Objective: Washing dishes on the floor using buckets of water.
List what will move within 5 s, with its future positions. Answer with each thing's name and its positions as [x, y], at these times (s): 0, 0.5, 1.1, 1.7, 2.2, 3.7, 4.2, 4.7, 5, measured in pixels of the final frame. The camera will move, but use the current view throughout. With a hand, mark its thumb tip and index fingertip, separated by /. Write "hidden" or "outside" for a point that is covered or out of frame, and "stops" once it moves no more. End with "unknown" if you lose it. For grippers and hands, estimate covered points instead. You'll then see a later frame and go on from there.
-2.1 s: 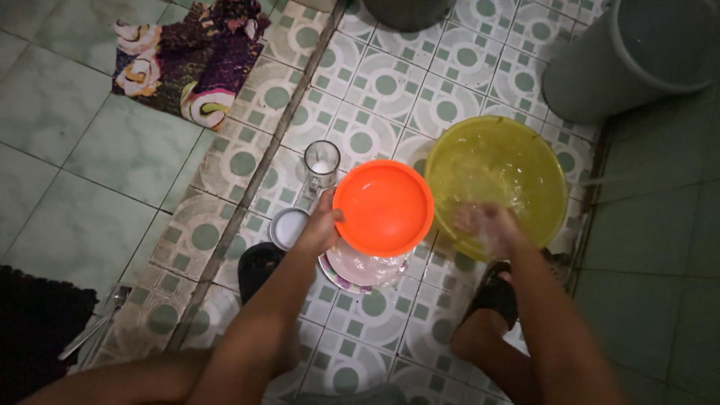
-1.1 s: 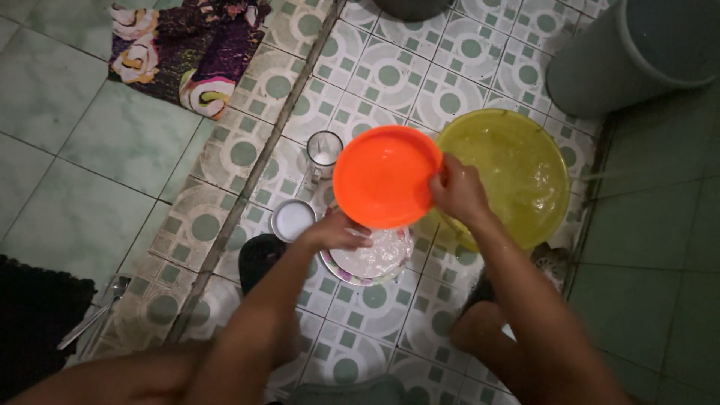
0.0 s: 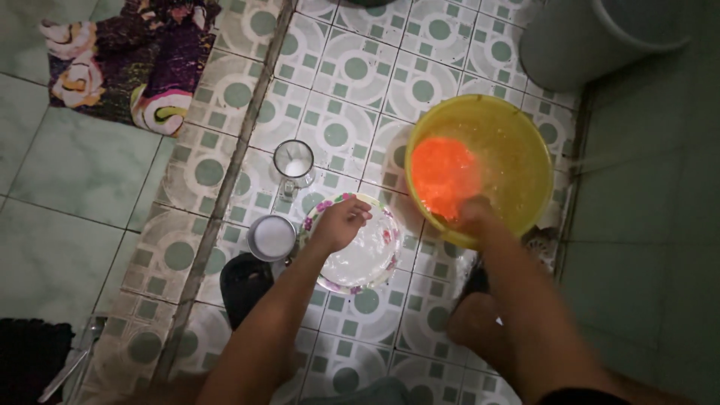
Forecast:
orange plastic bowl: [446, 178] [436, 160] [496, 128] [441, 99] [391, 143] [107, 213] [84, 205] stops
left hand: [362, 216]/[367, 210] [364, 216]/[366, 209] [364, 207]/[365, 200] [362, 182]/[362, 168] [347, 167]/[333, 136] [127, 240]/[130, 244] [195, 184]/[194, 192] [318, 235]/[318, 227] [311, 233]/[312, 224]
right hand: [475, 195]/[480, 184] [444, 187]/[436, 180] [451, 141]/[438, 136] [455, 137]/[475, 124] [431, 133]/[442, 124] [372, 176]/[371, 174] [368, 222]/[370, 204] [381, 239]/[386, 233] [389, 230]/[392, 221]

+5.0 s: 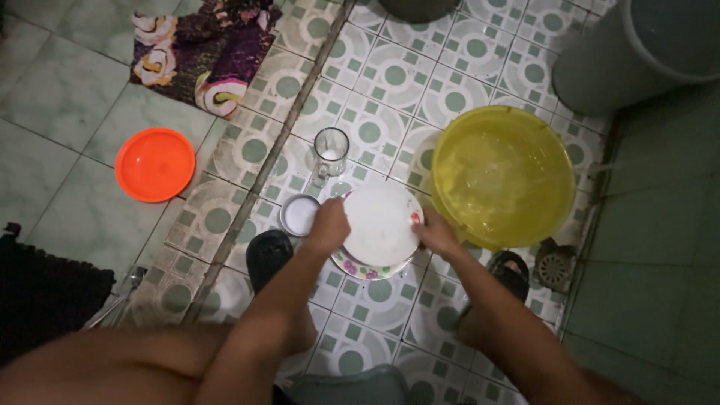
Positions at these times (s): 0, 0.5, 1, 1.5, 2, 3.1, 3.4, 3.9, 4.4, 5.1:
white ceramic bowl: [381, 224] [386, 212] [379, 208] [381, 205] [378, 200] [447, 167] [468, 179] [486, 179] [485, 186] [485, 186]
left hand: [340, 220]/[342, 211] [346, 209]/[353, 207] [340, 203]/[348, 198] [346, 204]/[351, 198] [342, 200]/[346, 197] [365, 206]/[367, 198] [368, 217]/[369, 213] [369, 221]/[369, 216] [360, 223]/[352, 223] [343, 257]/[331, 264]
right hand: [413, 227]/[416, 220] [420, 205]/[421, 194] [452, 205]/[462, 183] [420, 184]/[401, 192] [479, 201]/[477, 206] [460, 176]/[466, 159] [475, 193]/[482, 182] [474, 219]/[472, 205] [455, 206]/[457, 200] [411, 250]/[423, 238]

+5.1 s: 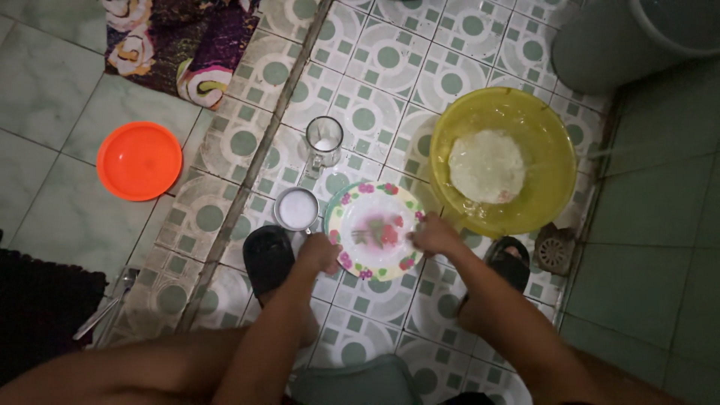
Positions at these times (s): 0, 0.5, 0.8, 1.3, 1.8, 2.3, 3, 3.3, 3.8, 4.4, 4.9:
floral plate: [377, 231] [399, 226] [378, 216] [379, 201] [377, 213] [379, 207] [374, 202] [369, 199] [380, 193] [363, 209] [370, 229]
left hand: [341, 248]/[328, 256] [350, 236]/[353, 250] [329, 197]/[352, 199] [327, 206]/[336, 195] [334, 206]/[342, 200] [331, 205]/[340, 199] [323, 198]/[329, 191] [302, 190]/[336, 185] [336, 204]/[338, 183] [324, 212]/[324, 190] [333, 219]/[335, 194]
right hand: [412, 238]/[424, 225] [412, 218]/[415, 203] [424, 225]/[415, 220] [480, 183]/[471, 191] [437, 164]/[432, 149] [465, 179]/[448, 189] [426, 174]/[431, 152] [412, 191]/[408, 186] [482, 177]/[474, 163] [432, 182]/[422, 187] [480, 184]/[484, 190]

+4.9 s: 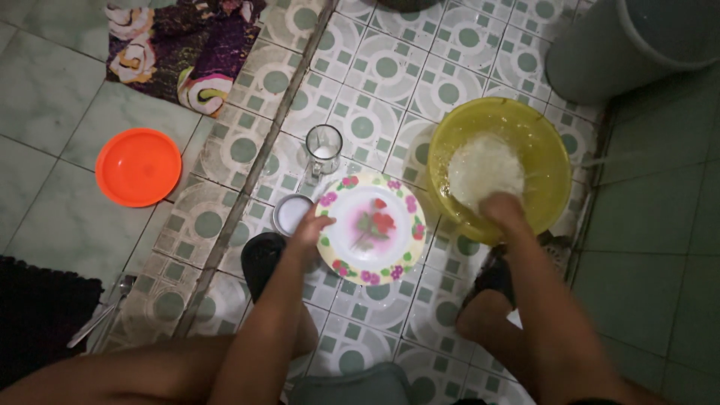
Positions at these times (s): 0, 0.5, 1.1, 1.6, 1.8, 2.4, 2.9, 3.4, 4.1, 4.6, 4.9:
floral plate: [370, 228] [372, 225] [401, 160] [508, 162] [501, 160] [483, 164] [474, 140] [374, 94] [142, 180] [149, 178] [139, 164]
left hand: [333, 218]/[335, 195] [339, 216]/[340, 192] [365, 229]/[365, 217] [372, 209]/[373, 204] [376, 207]/[380, 202] [384, 207]/[387, 202] [390, 181]/[392, 174] [325, 151]/[322, 147] [154, 211]/[146, 215] [165, 209]/[159, 215] [165, 163]/[144, 158]
right hand: [479, 186]/[482, 192] [402, 196]/[392, 193] [466, 157]/[461, 135] [539, 177]/[548, 167] [540, 175]/[548, 167] [525, 152]/[527, 151] [504, 128]/[501, 132] [503, 114]/[519, 93] [462, 138]/[465, 140] [447, 140]/[448, 141] [447, 137]/[448, 134]

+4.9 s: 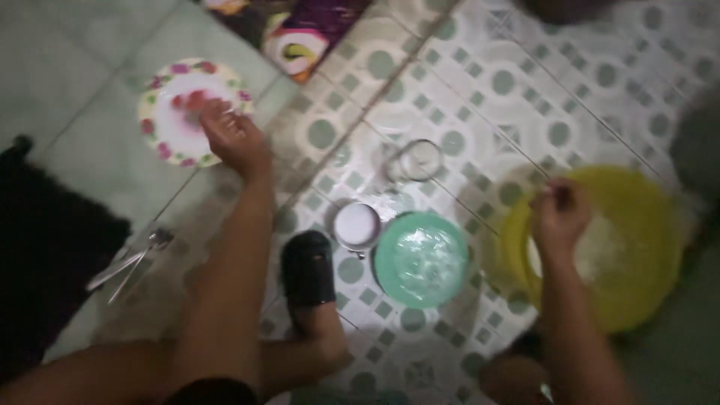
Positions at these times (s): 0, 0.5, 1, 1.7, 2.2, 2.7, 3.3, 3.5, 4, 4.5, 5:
green plastic plate: [422, 260] [422, 260] [422, 245] [431, 250] [451, 265] [449, 241] [435, 235] [441, 235] [441, 235] [452, 238] [457, 225]
left hand: [235, 118]/[215, 107] [428, 235]/[415, 232] [384, 257]/[368, 242] [391, 256]/[374, 237] [389, 233]/[394, 256] [402, 224]/[411, 210] [399, 223]/[407, 213] [400, 224]/[406, 212] [404, 222]/[411, 209] [386, 207]/[403, 200] [405, 222]/[418, 219]
right hand: [550, 190]/[553, 187] [461, 255]/[470, 241] [453, 262]/[462, 252] [457, 264]/[466, 255] [478, 271]/[487, 256] [546, 273]/[559, 243] [501, 229]/[476, 222] [544, 224]/[547, 212] [522, 229]/[505, 225] [487, 255]/[498, 234] [564, 240]/[569, 221]

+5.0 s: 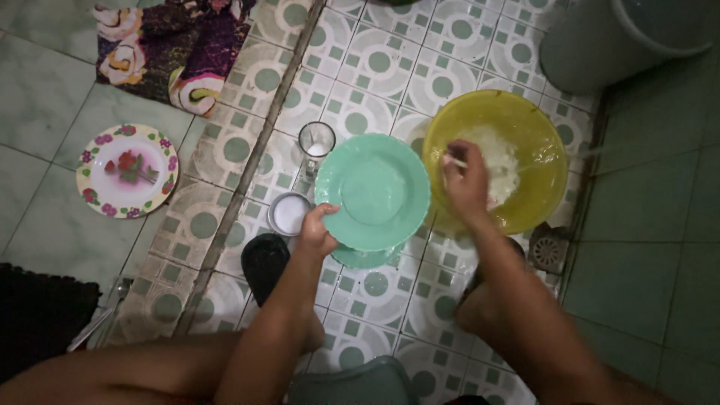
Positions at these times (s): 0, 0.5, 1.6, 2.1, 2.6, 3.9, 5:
green plastic plate: [372, 192] [366, 204] [470, 129] [486, 162] [491, 166] [481, 162] [481, 162]
green plastic plate: [366, 254] [366, 254] [366, 254] [366, 254] [366, 254] [366, 254] [367, 212]
left hand: [332, 206]/[345, 200] [336, 217]/[345, 201] [374, 200]/[374, 186] [382, 204]/[385, 199] [384, 198]/[387, 194] [354, 248]/[332, 259] [301, 230]/[286, 180]
right hand: [445, 167]/[450, 152] [439, 190]/[421, 201] [505, 157]/[502, 132] [511, 173]/[521, 168] [503, 174]/[513, 173] [457, 172]/[462, 171] [393, 228]/[393, 225]

